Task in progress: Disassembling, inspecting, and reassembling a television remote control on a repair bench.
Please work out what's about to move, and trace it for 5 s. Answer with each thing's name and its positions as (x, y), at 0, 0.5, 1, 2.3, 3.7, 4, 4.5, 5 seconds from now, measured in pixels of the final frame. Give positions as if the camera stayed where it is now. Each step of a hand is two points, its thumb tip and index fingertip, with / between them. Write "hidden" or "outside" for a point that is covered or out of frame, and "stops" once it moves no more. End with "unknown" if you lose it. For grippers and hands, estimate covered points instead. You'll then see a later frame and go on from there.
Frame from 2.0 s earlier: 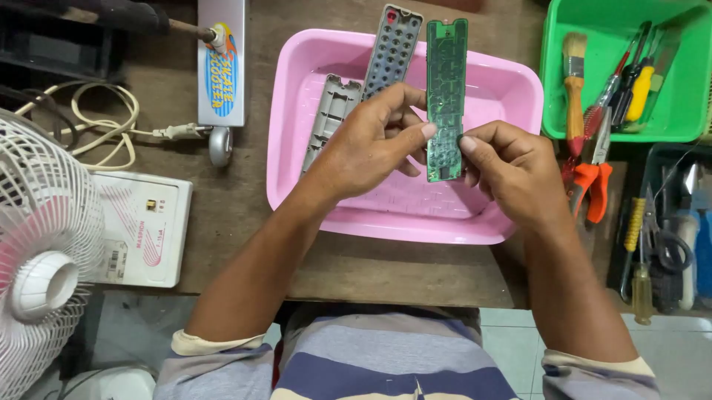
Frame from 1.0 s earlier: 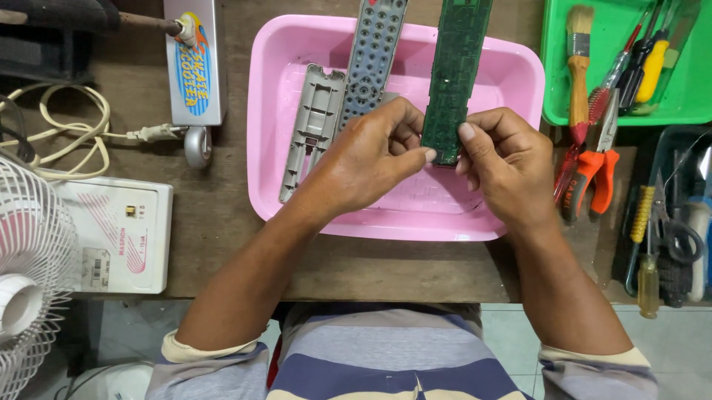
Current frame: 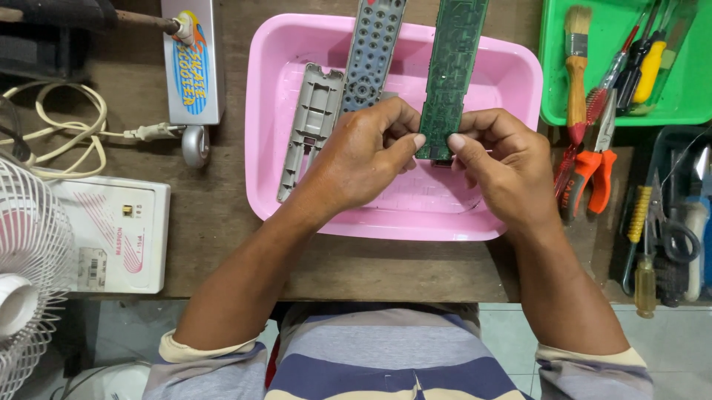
green and brown remote circuit board: (452, 71) (455, 73) (442, 78) (426, 96) (423, 109) (426, 117) stops
left hand: (415, 142)/(423, 134) (413, 141)/(424, 141) (397, 101)/(417, 105) (427, 119)/(433, 101) (420, 122)/(438, 119) (420, 126)/(437, 119) (419, 129)/(436, 126) (420, 133)/(436, 123)
right hand: (455, 141)/(454, 127) (462, 137)/(455, 135) (457, 143)/(449, 143) (437, 150)/(442, 144) (433, 152)/(435, 126) (460, 134)/(459, 120) (456, 138)/(450, 132) (416, 333)/(473, 347)

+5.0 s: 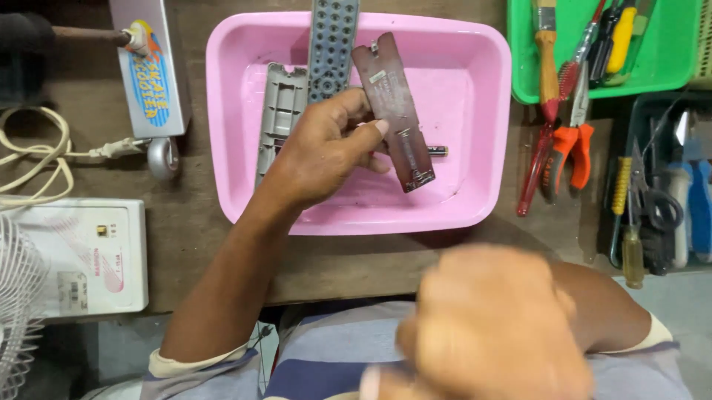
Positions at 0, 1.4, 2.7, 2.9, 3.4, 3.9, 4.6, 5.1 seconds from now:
green and brown remote circuit board: (394, 112) (407, 81) (390, 119) (390, 120) (391, 120) (390, 121) (385, 117) (383, 117)
left hand: (387, 125)/(404, 113) (357, 112)/(344, 37) (353, 141)/(346, 111) (353, 142)/(346, 110) (352, 140)/(346, 110) (351, 138)/(345, 111) (348, 142)/(336, 111) (346, 143)/(335, 111)
right hand: (404, 327)/(462, 336) (460, 113)/(473, 44) (393, 169)/(371, 133) (393, 169)/(370, 133) (392, 173)/(371, 133) (390, 173)/(372, 135) (400, 171)/(391, 134) (419, 163)/(412, 129)

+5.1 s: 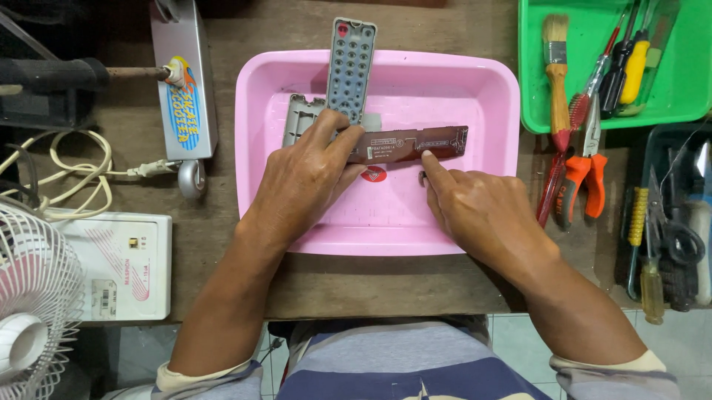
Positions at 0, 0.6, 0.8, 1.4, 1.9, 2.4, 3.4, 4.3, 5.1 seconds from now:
green and brown remote circuit board: (400, 144) (402, 145) (402, 144) (402, 144) (402, 144) (402, 144) (402, 145) (402, 145) (421, 144)
left hand: (365, 167)/(355, 138) (365, 167)/(356, 135) (366, 167)/(356, 137) (363, 167)/(355, 138) (365, 167)/(355, 137) (363, 166)/(355, 137) (365, 166)/(355, 136) (361, 167)/(356, 133) (371, 163)/(364, 123)
right hand: (434, 188)/(429, 154) (434, 191)/(431, 152) (437, 193)/(431, 152) (439, 193)/(430, 153) (442, 194)/(432, 153) (440, 192)/(434, 153) (442, 191)/(436, 153) (445, 174)/(441, 156) (494, 132)/(487, 129)

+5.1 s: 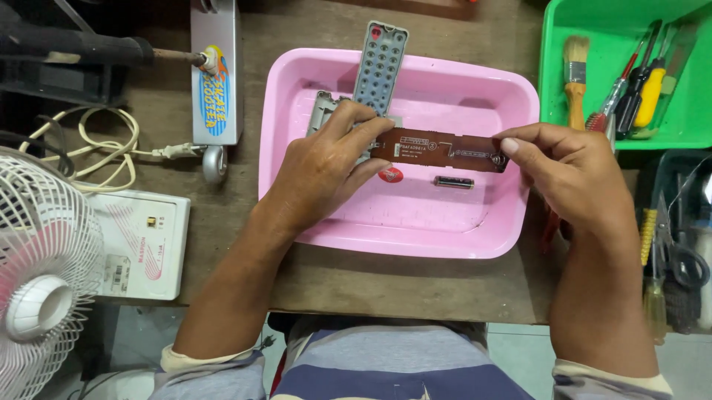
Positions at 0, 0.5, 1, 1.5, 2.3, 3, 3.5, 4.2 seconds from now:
green and brown remote circuit board: (438, 149) (444, 142) (440, 143) (438, 143) (442, 144) (439, 141) (433, 132) (432, 114)
left hand: (390, 163)/(387, 124) (377, 143)/(380, 115) (375, 144)/(378, 126) (376, 144)/(378, 129) (370, 143)/(382, 117) (371, 139)/(382, 115) (361, 132)/(365, 104) (352, 105)/(362, 95)
right hand: (509, 143)/(503, 140) (516, 137)/(513, 134) (513, 134)/(510, 133) (510, 135)/(507, 133) (516, 130)/(507, 119) (513, 128)/(506, 119) (488, 169)/(497, 114) (479, 142)/(494, 98)

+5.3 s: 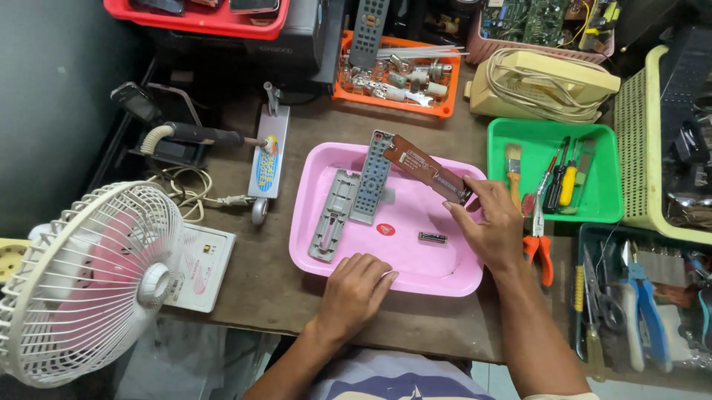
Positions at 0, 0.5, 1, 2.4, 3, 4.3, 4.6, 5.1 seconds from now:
green and brown remote circuit board: (429, 171) (428, 173) (431, 171) (386, 202) (396, 209) stops
left hand: (395, 272)/(387, 275) (394, 279)/(386, 281) (389, 240)/(389, 233) (393, 220)/(397, 187) (400, 228)/(404, 194) stops
right hand: (447, 203)/(466, 177) (445, 205)/(463, 178) (443, 207)/(462, 181) (427, 222)/(428, 213) (428, 231)/(425, 227) (427, 232)/(426, 225) (438, 229)/(436, 222) (426, 240)/(439, 220)

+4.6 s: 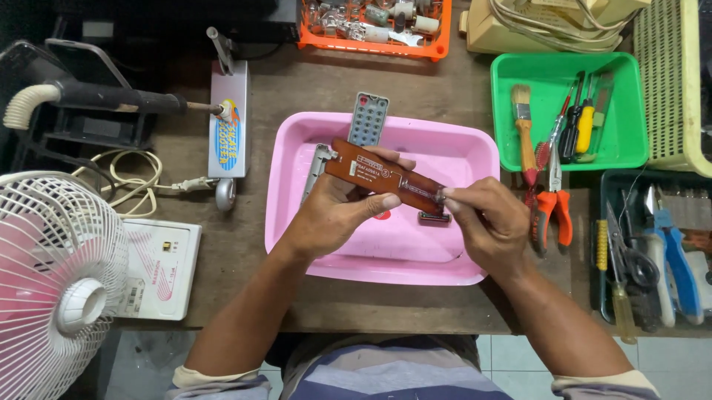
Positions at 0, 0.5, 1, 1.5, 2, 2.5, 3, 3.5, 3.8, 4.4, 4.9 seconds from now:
green and brown remote circuit board: (386, 178) (387, 175) (419, 147) (440, 138) (429, 144) (432, 143) (412, 158) (408, 163) (406, 165) (400, 169) (401, 173)
grey remote front shell with keypad: (364, 132) (364, 132) (364, 132) (364, 132) (350, 171) (369, 178) (359, 194) (345, 193) (342, 194) (369, 185) (369, 188)
left hand: (398, 199)/(399, 155) (397, 201)/(397, 159) (352, 153)/(344, 133) (357, 144)/(345, 136) (358, 146)/(355, 140) (382, 149)/(381, 143) (388, 160)/(387, 136) (386, 166)/(389, 143) (385, 169)/(391, 148) (400, 172)/(397, 153) (401, 176)/(396, 159)
right hand: (446, 197)/(443, 189) (434, 212)/(447, 186) (443, 187)/(441, 185) (456, 180)/(446, 174) (446, 184)/(441, 177) (448, 186)/(442, 175) (434, 198)/(427, 185) (430, 202)/(424, 186) (431, 203)/(427, 179) (427, 205)/(427, 181) (426, 206)/(424, 188)

